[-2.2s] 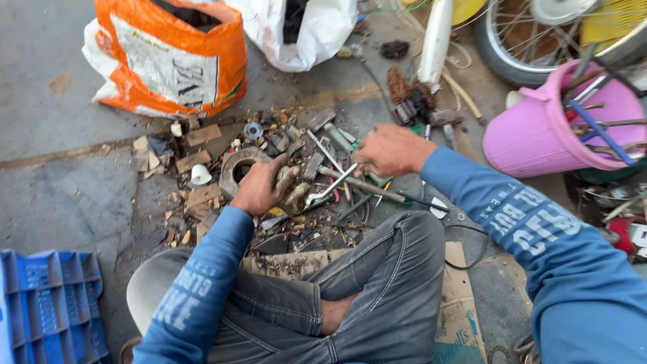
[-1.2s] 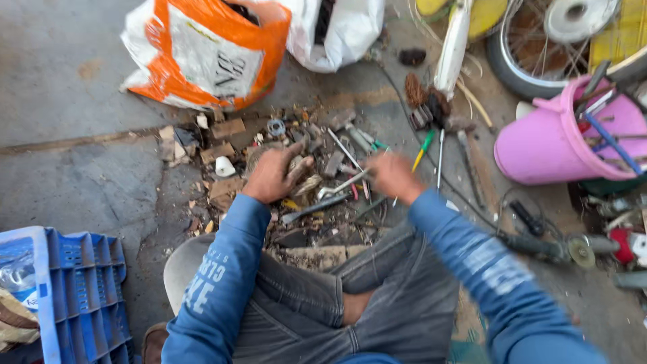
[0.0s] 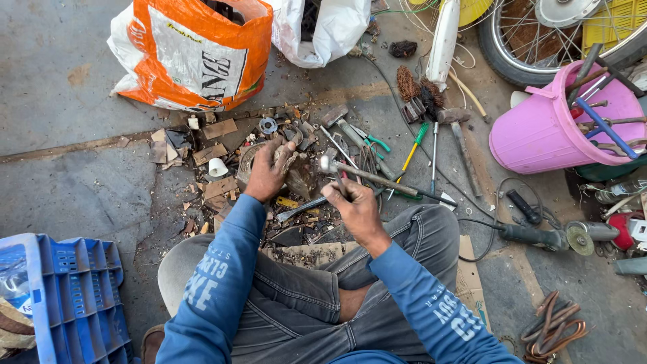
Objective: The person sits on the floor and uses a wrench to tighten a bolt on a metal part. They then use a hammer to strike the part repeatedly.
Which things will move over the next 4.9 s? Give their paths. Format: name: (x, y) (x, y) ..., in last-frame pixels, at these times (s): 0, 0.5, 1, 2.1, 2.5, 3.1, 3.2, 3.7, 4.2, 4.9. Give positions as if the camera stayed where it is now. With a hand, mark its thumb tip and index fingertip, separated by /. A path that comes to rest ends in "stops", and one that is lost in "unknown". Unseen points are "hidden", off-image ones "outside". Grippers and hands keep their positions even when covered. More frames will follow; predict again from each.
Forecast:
rusty cast metal part with round bore: (295, 167) (277, 161) (280, 162) (304, 168) (314, 170) (307, 165) (300, 163) (269, 148) (273, 166) (282, 164)
long silver offset ring wrench: (336, 177) (353, 173) (352, 164) (334, 203) stops
small sledge hammer with worn handle: (366, 176) (366, 176) (366, 176) (366, 176) (366, 176) (366, 176) (366, 176) (366, 176) (360, 171) (349, 163)
left hand: (291, 146)/(286, 147) (261, 139)/(254, 132) (259, 136)/(261, 140) (281, 149)/(288, 149) (295, 152)/(302, 160) (282, 143)/(301, 149) (273, 141)/(293, 144) (235, 129)/(253, 133) (260, 148)/(284, 146) (260, 147)/(270, 151)
right hand: (325, 190)/(324, 193) (358, 190)/(353, 190) (358, 188)/(361, 182) (314, 187)/(327, 160) (323, 175)/(328, 172) (347, 174)/(331, 171) (325, 198)/(319, 187) (341, 208)/(345, 211) (377, 184)/(378, 175) (361, 203)/(359, 192)

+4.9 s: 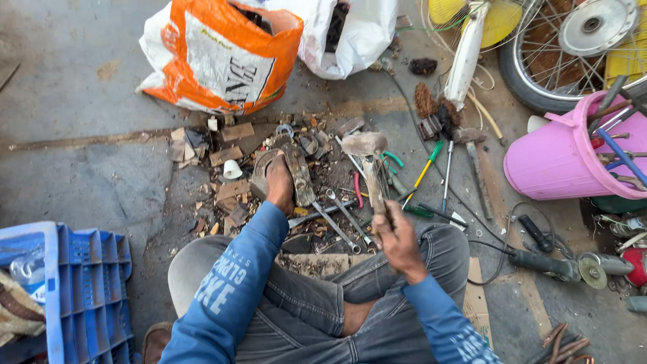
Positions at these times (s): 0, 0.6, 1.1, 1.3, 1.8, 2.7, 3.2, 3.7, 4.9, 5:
rusty cast metal part with round bore: (296, 172) (305, 177) (304, 170) (305, 170) (307, 171) (306, 180) (308, 178) (283, 167) (276, 163) (280, 158)
small sledge hammer with worn handle: (375, 184) (331, 214) (338, 197) (423, 184) (407, 183) (317, 208) (306, 198) (350, 208) (338, 195) (341, 202)
left hand: (277, 153)/(286, 158) (281, 150)/(286, 153) (280, 150)/(283, 148) (280, 149)/(290, 146) (273, 148)/(292, 142) (272, 154)/(289, 144) (274, 152)/(287, 146) (247, 142)/(297, 143) (239, 140)/(275, 133) (245, 139)/(276, 134)
right hand: (375, 219)/(373, 207) (368, 241)/(366, 211) (373, 225)/(370, 196) (417, 233)/(428, 212) (419, 234)/(419, 199) (366, 228)/(365, 197) (367, 224)/(365, 195) (370, 223)/(360, 226) (330, 222)/(332, 230) (329, 229)/(334, 232)

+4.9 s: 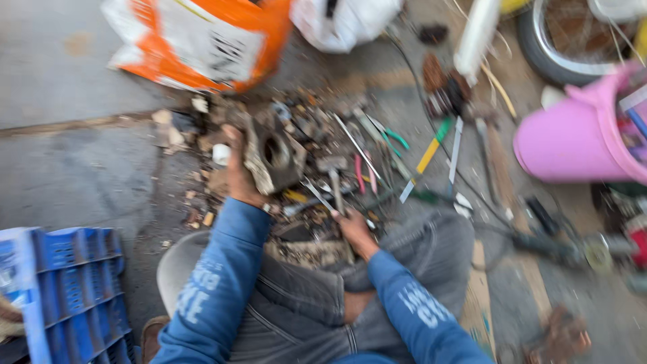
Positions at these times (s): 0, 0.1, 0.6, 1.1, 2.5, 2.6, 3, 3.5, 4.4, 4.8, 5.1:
rusty cast metal part with round bore: (269, 154) (273, 148) (267, 150) (271, 148) (287, 146) (286, 148) (287, 154) (284, 159) (281, 156) (299, 159) (300, 157)
long silver offset ring wrench: (346, 207) (346, 207) (346, 207) (343, 205) (324, 211) (328, 218) (336, 222) (335, 218) (321, 232) (350, 230) (360, 226)
small sledge hammer with worn handle: (338, 194) (339, 201) (337, 208) stops
left hand: (226, 130)/(267, 119) (232, 129)/(268, 120) (226, 128)/(258, 119) (241, 126)/(272, 120) (280, 156)/(281, 138) (283, 160)/(280, 139) (290, 167)/(285, 142) (283, 173)/(281, 145) (275, 157)/(275, 152) (290, 155)/(292, 157) (277, 147)/(297, 157)
right hand: (330, 209)/(332, 216) (329, 216)/(334, 218) (353, 209)/(356, 205) (347, 214)/(349, 204) (339, 216)/(338, 182) (345, 215)/(340, 184) (348, 216)/(340, 187) (335, 232)/(337, 192) (319, 226)/(327, 188) (350, 219)/(346, 190) (361, 215)/(357, 188)

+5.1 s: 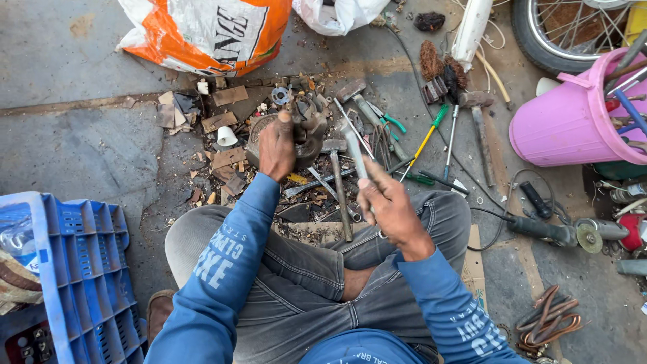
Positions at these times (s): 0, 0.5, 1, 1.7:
rusty cast metal part with round bore: (301, 131) (293, 134) (297, 130) (315, 131)
long silver offset ring wrench: (361, 170) (364, 185) (359, 189) (352, 185)
left hand: (280, 119)/(299, 134) (249, 101)/(293, 114) (255, 104)/(298, 113) (319, 136)/(320, 112)
right hand: (361, 184)/(357, 160) (361, 191)/(358, 191) (356, 198)/(358, 190) (347, 199)/(355, 191)

